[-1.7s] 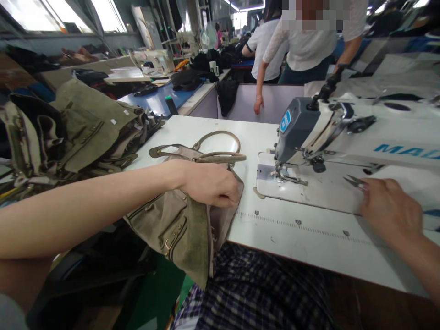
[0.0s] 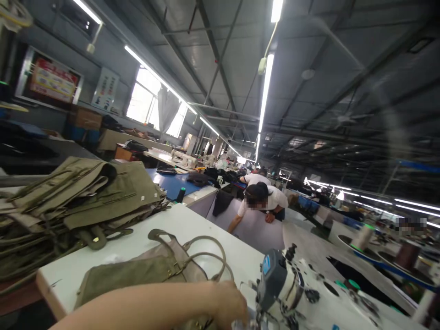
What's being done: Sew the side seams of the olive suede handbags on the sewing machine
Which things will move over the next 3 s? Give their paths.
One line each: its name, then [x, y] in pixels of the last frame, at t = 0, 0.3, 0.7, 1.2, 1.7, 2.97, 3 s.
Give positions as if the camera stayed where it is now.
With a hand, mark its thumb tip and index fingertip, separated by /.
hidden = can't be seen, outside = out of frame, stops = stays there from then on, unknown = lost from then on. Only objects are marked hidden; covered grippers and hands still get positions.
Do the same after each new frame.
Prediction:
olive suede handbag: [151, 280] [152, 316] [150, 329] [185, 275] [213, 261] outside outside
left hand: outside/[241, 329] [243, 308]/[237, 299] [206, 319]/[215, 315] [227, 229]/[222, 232] [228, 210]/[228, 212] [237, 297]/[238, 292] [237, 296]/[237, 293]

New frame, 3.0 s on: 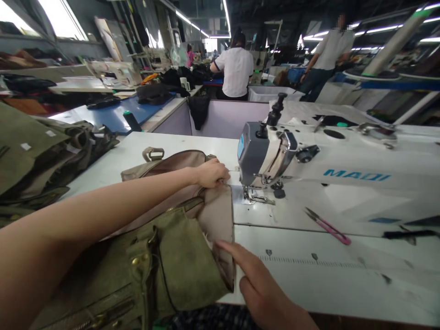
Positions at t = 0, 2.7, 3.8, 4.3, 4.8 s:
olive suede handbag: [155, 243] [164, 265] [176, 242] [180, 230] [186, 223]
right hand: [241, 270]/[220, 241] [240, 324]/[220, 317] [252, 261]/[237, 259] [255, 250]/[237, 248] [258, 274]/[243, 275]

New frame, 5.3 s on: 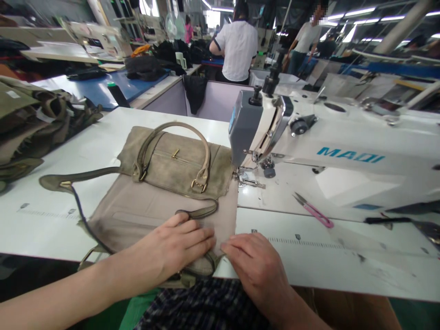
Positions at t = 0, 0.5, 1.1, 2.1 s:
olive suede handbag: [165, 200] [167, 195] [176, 175] [186, 149]
left hand: [198, 257]/[219, 243] [211, 250]/[226, 240] [212, 221]/[227, 217] [218, 178]/[232, 178]
right hand: [231, 250]/[221, 249] [239, 243]/[227, 244] [242, 226]/[225, 220] [244, 204]/[232, 188]

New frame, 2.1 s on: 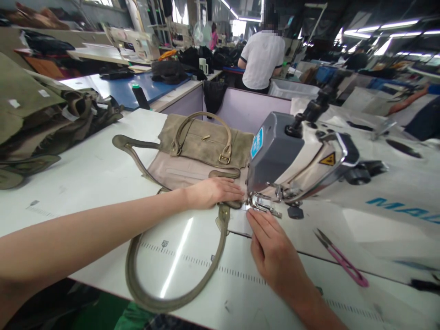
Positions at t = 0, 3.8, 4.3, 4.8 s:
olive suede handbag: hidden outside outside [58, 197]
left hand: [230, 200]/[245, 200] outside outside [85, 215]/[107, 194]

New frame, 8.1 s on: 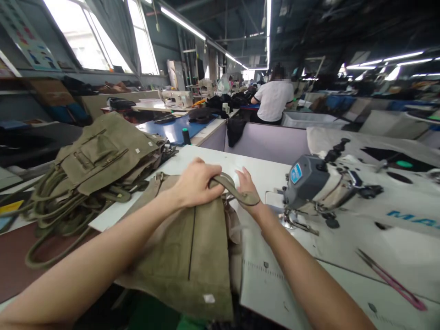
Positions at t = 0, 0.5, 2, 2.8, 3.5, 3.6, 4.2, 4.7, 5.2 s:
olive suede handbag: [182, 247] [187, 249] [171, 264] [180, 257] [194, 254] [188, 257] [181, 261] [179, 265] [203, 262]
left hand: [220, 181]/[210, 184] [235, 194]/[229, 192] [234, 225]/[229, 209] [237, 226]/[232, 214] [239, 215]/[223, 227] [238, 224]/[220, 226] [237, 218]/[235, 217] [235, 221]/[235, 217] [250, 216]/[243, 214]
right hand: [235, 181]/[230, 173] [238, 229]/[235, 223] [234, 275]/[234, 258] [239, 292]/[229, 309] [241, 297]/[231, 313] [241, 296]/[231, 312] [238, 299]/[227, 308] [241, 306]/[234, 324] [261, 295]/[258, 314]

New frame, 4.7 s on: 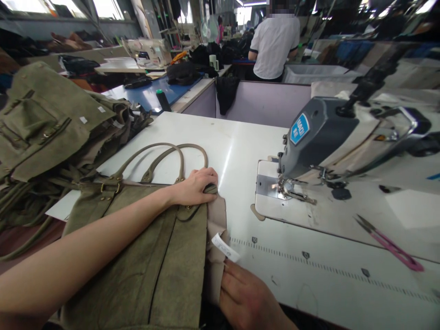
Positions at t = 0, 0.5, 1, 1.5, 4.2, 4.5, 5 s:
olive suede handbag: [141, 257] [172, 249] [207, 212] [214, 202] [209, 229] [205, 234] [202, 228]
left hand: [217, 197]/[217, 192] [234, 189]/[227, 188] [273, 184]/[270, 176] [274, 179]/[274, 176] [230, 255]/[256, 236] [229, 250]/[254, 252] [258, 229]/[289, 224]
right hand: [216, 295]/[212, 305] [241, 279]/[239, 292] [282, 255]/[266, 260] [282, 245]/[264, 246] [266, 295]/[249, 278] [269, 296]/[251, 282] [263, 313]/[247, 285]

